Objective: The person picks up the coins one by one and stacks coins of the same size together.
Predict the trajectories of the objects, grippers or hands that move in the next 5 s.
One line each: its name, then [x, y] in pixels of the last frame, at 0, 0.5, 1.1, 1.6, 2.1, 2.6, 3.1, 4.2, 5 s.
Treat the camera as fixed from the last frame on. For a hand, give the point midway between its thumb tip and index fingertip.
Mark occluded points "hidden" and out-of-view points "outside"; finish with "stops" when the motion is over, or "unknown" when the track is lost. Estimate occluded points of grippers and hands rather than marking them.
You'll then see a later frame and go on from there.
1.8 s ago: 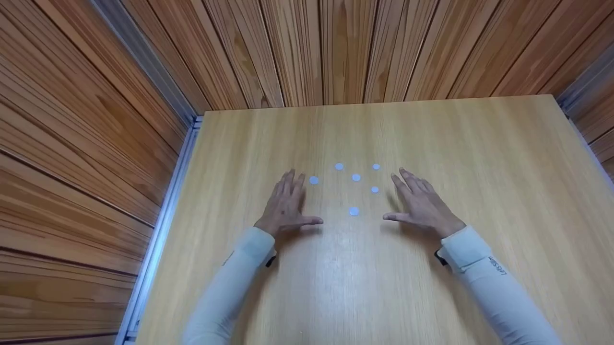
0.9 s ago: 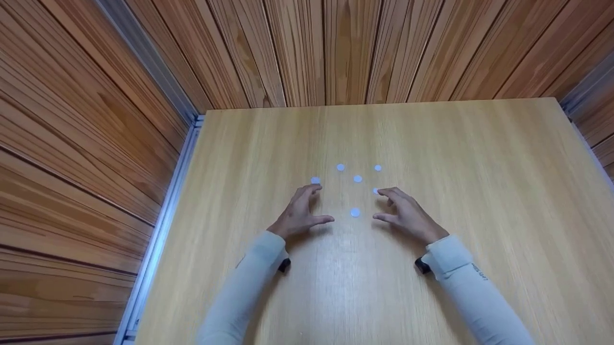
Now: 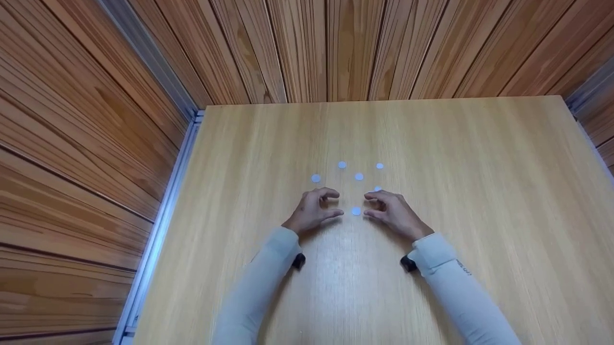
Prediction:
silver coin: [356, 211] [356, 211] [356, 211] [356, 211] [356, 212] [355, 212] [355, 213] [348, 216] [337, 219]
left hand: [345, 205] [349, 206] [355, 211] [358, 213] [359, 212] [359, 212] [359, 212] [350, 215] [340, 217]
right hand: [368, 206] [366, 207] [363, 210] [362, 211] [362, 211] [361, 212] [359, 213] [353, 217] [345, 220]

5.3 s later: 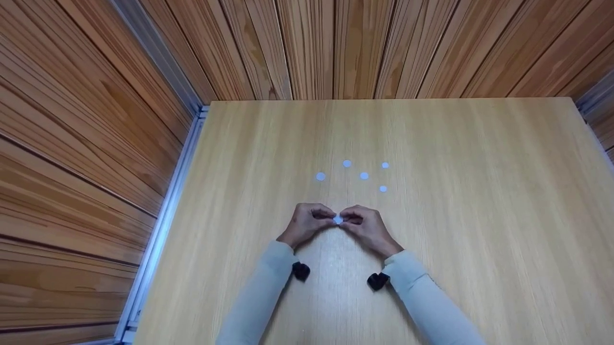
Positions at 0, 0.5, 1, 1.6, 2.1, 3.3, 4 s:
silver coin: [338, 219] [331, 223] [326, 227] [326, 230] stops
left hand: [340, 218] [334, 222] [329, 227] [330, 230] stops
right hand: [345, 221] [339, 224] [333, 229] [331, 232] stops

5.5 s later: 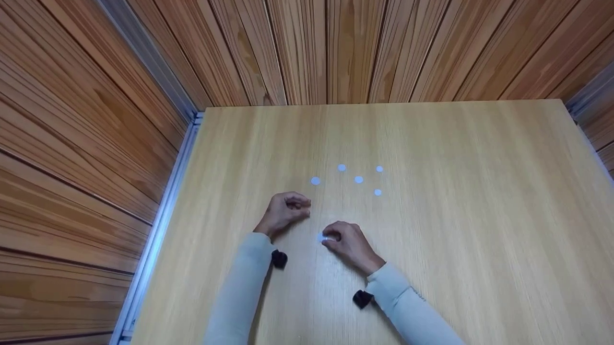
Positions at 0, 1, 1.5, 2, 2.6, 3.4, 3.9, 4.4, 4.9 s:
left hand: [314, 208] [311, 193] [313, 184] [319, 181] stops

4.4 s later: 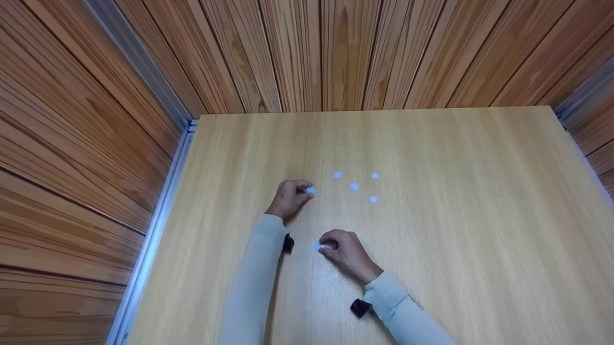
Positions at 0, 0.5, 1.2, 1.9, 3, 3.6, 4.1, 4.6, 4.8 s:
silver coin: [310, 191] [310, 192] [307, 198] [304, 214] [306, 236] [310, 241] stops
left hand: [317, 192] [316, 192] [312, 199] [311, 215] [312, 236] [316, 243] stops

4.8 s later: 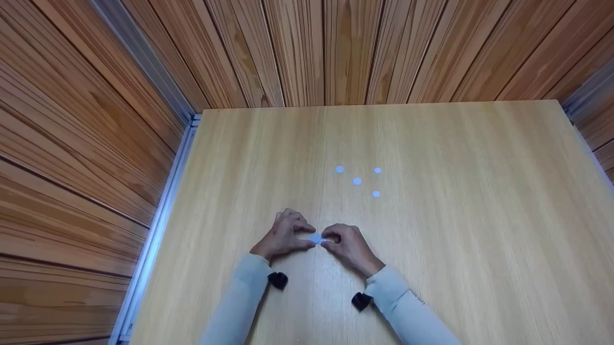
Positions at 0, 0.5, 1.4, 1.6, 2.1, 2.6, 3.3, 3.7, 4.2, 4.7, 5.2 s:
right hand: [325, 241] [328, 240] [328, 240] [328, 240] [328, 240] [328, 241] [329, 240] [329, 240] [330, 237] [335, 227] [341, 216]

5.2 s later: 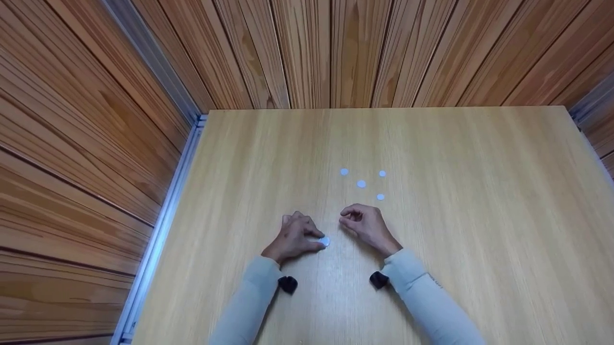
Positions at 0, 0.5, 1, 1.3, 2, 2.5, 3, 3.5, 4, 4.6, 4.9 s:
silver coin: [344, 172] [344, 172] [344, 172] [344, 172] [344, 172] [344, 172] [344, 172] [343, 172] [344, 175] [345, 184] [345, 190]
right hand: [345, 219] [351, 202] [355, 186] [354, 182] [350, 173] [349, 168] [347, 172] [348, 174] [347, 177] [348, 185] [349, 191]

